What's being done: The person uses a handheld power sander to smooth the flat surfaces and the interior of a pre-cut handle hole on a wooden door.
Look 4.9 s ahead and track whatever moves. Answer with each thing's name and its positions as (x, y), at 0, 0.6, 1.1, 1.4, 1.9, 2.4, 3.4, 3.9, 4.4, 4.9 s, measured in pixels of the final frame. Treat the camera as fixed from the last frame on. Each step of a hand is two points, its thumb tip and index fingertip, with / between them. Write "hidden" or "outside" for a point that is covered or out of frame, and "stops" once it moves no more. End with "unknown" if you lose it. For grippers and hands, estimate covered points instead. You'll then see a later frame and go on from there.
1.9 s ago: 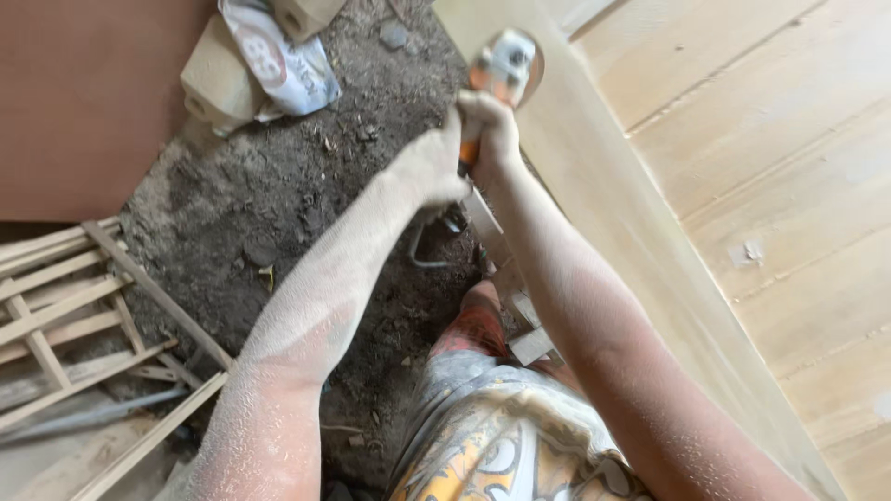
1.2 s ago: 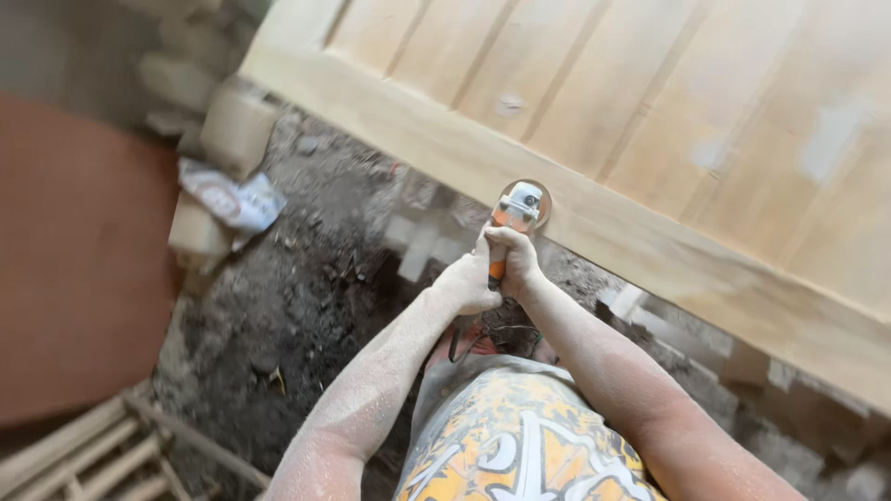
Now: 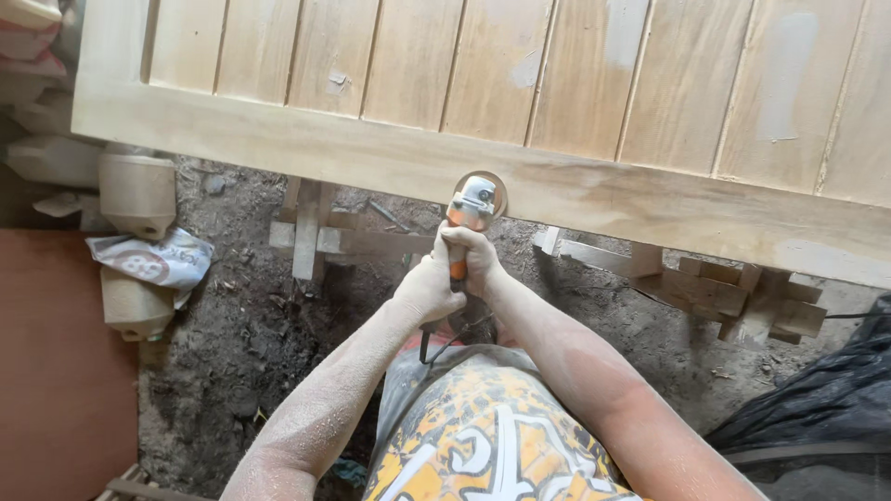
orange and silver power sander: (469, 217) (654, 213) (515, 173) (424, 140) (384, 131) (510, 141) (545, 139) (323, 111) (445, 130) (612, 161)
left hand: (459, 297)/(436, 228) (616, 258)/(628, 211) (483, 234)/(483, 186) (403, 207)/(394, 161) (380, 197)/(363, 156) (489, 207)/(478, 163) (513, 208)/(513, 144) (326, 180)/(301, 134) (439, 200)/(417, 154) (590, 232)/(579, 170)
right hand: (452, 234)/(444, 232) (638, 215)/(627, 211) (495, 180)/(490, 182) (406, 154)/(402, 157) (365, 145)/(369, 145) (493, 155)/(485, 159) (525, 149)/(517, 152) (303, 121)/(301, 129) (430, 145)/(422, 148) (593, 172)/(583, 174)

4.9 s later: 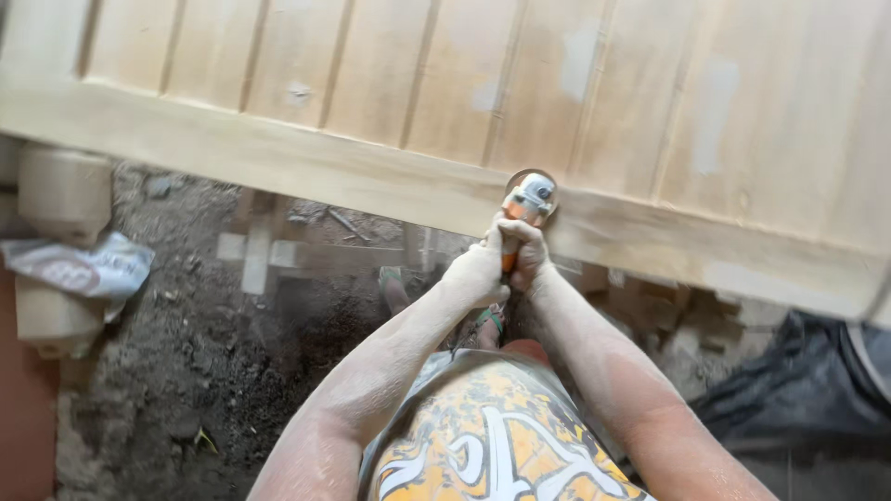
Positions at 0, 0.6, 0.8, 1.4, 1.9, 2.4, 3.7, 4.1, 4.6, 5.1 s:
orange and silver power sander: (522, 212) (563, 201) (509, 193) (402, 159) (419, 199) (425, 213) (418, 199) (379, 187) (401, 203) (447, 204)
left hand: (504, 288)/(489, 221) (546, 267)/(534, 205) (497, 267)/(480, 194) (412, 238)/(378, 180) (413, 279)/(390, 219) (424, 289)/(394, 221) (412, 274)/(385, 207) (386, 261)/(364, 234) (412, 276)/(385, 233) (447, 280)/(425, 224)
right hand: (503, 225)/(494, 223) (547, 208)/(535, 206) (495, 202)/(484, 203) (386, 169)/(379, 172) (404, 213)/(397, 211) (408, 226)/(403, 224) (402, 214)/(394, 215) (367, 208)/(360, 209) (393, 242)/(387, 240) (429, 222)/(423, 220)

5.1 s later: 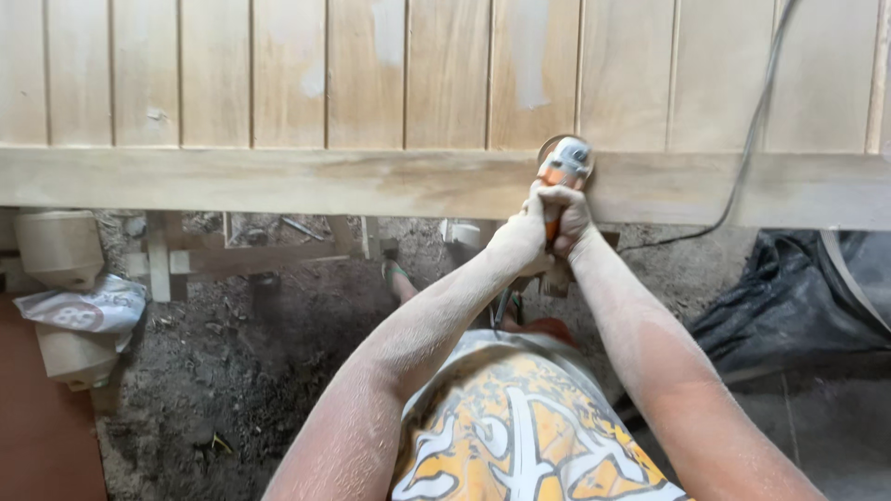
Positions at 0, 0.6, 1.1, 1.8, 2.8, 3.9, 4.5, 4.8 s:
orange and silver power sander: (560, 178) (592, 219) (521, 210) (469, 136) (594, 226) (424, 222) (299, 139) (439, 199)
left hand: (548, 258)/(528, 198) (563, 299)/(563, 227) (506, 286)/(487, 225) (459, 211)/(439, 162) (581, 290)/(562, 228) (410, 291)/(396, 245) (312, 213)/(283, 169) (431, 264)/(405, 205)
right hand: (542, 194)/(532, 192) (575, 231)/(562, 228) (504, 224)/(493, 225) (455, 148)/(445, 148) (575, 237)/(567, 228) (408, 233)/(398, 228) (283, 153)/(280, 152) (425, 207)/(416, 201)

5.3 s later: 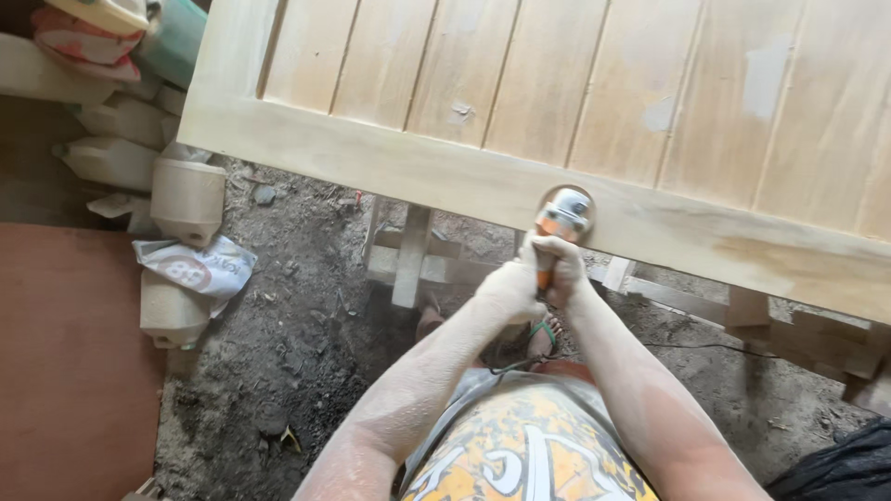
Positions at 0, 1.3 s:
orange and silver power sander: (557, 230) (532, 189)
left hand: (538, 308)/(520, 246) (525, 264)/(498, 209)
right hand: (538, 241)/(529, 239) (516, 203)/(506, 203)

